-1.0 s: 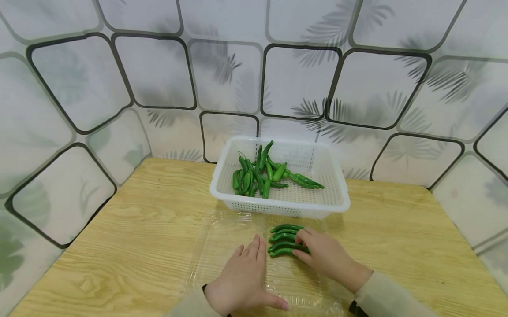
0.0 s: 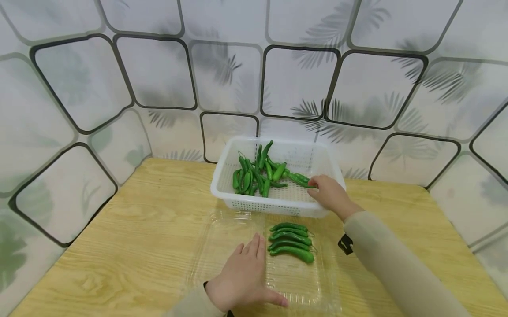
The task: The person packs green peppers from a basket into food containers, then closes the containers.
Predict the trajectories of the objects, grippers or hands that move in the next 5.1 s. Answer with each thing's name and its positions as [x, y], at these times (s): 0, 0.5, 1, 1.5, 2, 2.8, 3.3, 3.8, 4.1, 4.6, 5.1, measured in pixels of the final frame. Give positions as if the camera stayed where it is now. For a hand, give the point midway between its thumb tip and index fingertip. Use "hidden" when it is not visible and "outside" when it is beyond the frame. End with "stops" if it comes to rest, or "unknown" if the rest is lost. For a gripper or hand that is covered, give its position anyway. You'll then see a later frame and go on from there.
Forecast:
pair of green peppers: [301, 180] [301, 180] [299, 179] [300, 181] [301, 184] [303, 189] [301, 190] stops
right hand: [307, 188] [303, 189] [303, 192] [302, 193] [302, 198] [306, 196] [305, 200] stops

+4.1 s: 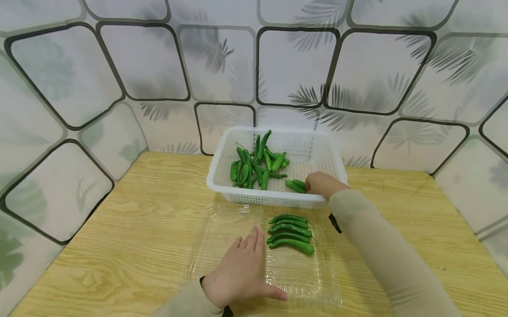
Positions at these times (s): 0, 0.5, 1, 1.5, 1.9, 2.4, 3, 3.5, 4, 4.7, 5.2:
pair of green peppers: [299, 186] [299, 186] [299, 187] [299, 184] [298, 175] [299, 172] [300, 172] [300, 173] [304, 180] [301, 191] [299, 198]
right hand: [307, 194] [308, 193] [308, 192] [307, 190] [306, 182] [306, 179] [309, 178] [308, 181] [313, 188] [312, 199] [312, 204]

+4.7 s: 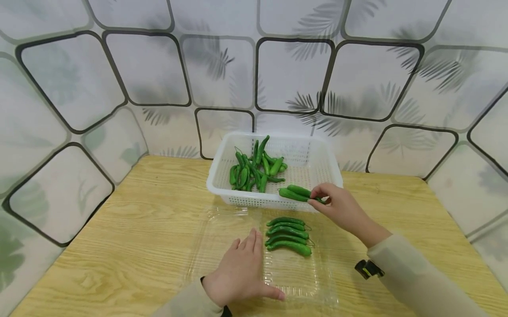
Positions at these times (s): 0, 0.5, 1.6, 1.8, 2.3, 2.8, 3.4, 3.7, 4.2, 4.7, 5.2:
pair of green peppers: [298, 193] [297, 200] [287, 240] [286, 247] [285, 257] [285, 258] [283, 257] [283, 254] [289, 258] stops
right hand: [309, 201] [309, 206] [297, 244] [295, 251] [294, 260] [293, 260] [288, 260] [289, 259] [289, 244] [288, 198] [285, 204]

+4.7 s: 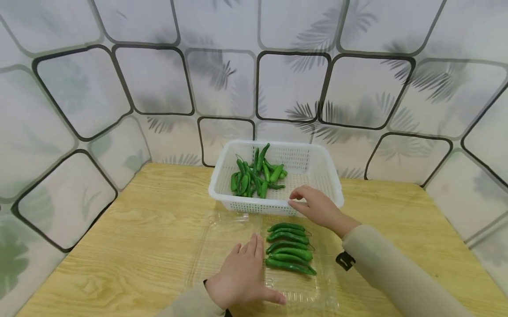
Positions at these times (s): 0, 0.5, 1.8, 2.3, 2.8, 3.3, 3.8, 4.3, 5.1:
slender green pepper: hidden hidden hidden hidden hidden [288, 195] [286, 196] [288, 199] [287, 246]
right hand: [288, 202] [285, 209] [282, 197] [283, 197] [286, 201] [292, 196] [290, 196] [294, 200] [295, 247]

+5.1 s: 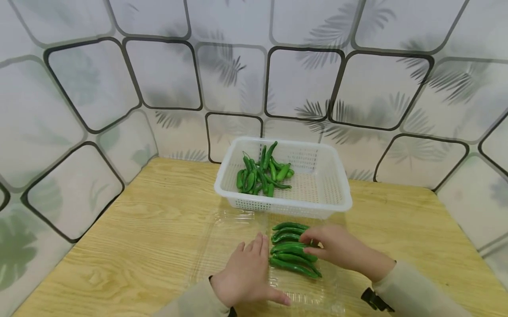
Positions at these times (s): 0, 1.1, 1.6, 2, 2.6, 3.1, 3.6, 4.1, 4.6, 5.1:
slender green pepper: [294, 247] [293, 275] [293, 273] stops
right hand: [301, 248] [299, 276] [300, 278] [300, 277] [295, 212] [292, 187] [290, 160] [287, 168] [286, 184] [285, 173]

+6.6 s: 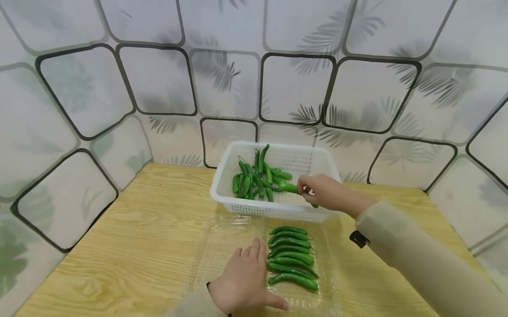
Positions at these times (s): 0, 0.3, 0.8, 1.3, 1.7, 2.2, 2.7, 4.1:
thick light green pepper: [296, 189] [298, 201] [297, 242] [292, 285] [288, 286] [284, 285] [283, 286] [292, 287]
right hand: [301, 195] [304, 207] [304, 245] [296, 285] [294, 289] [287, 286] [288, 284] [286, 151]

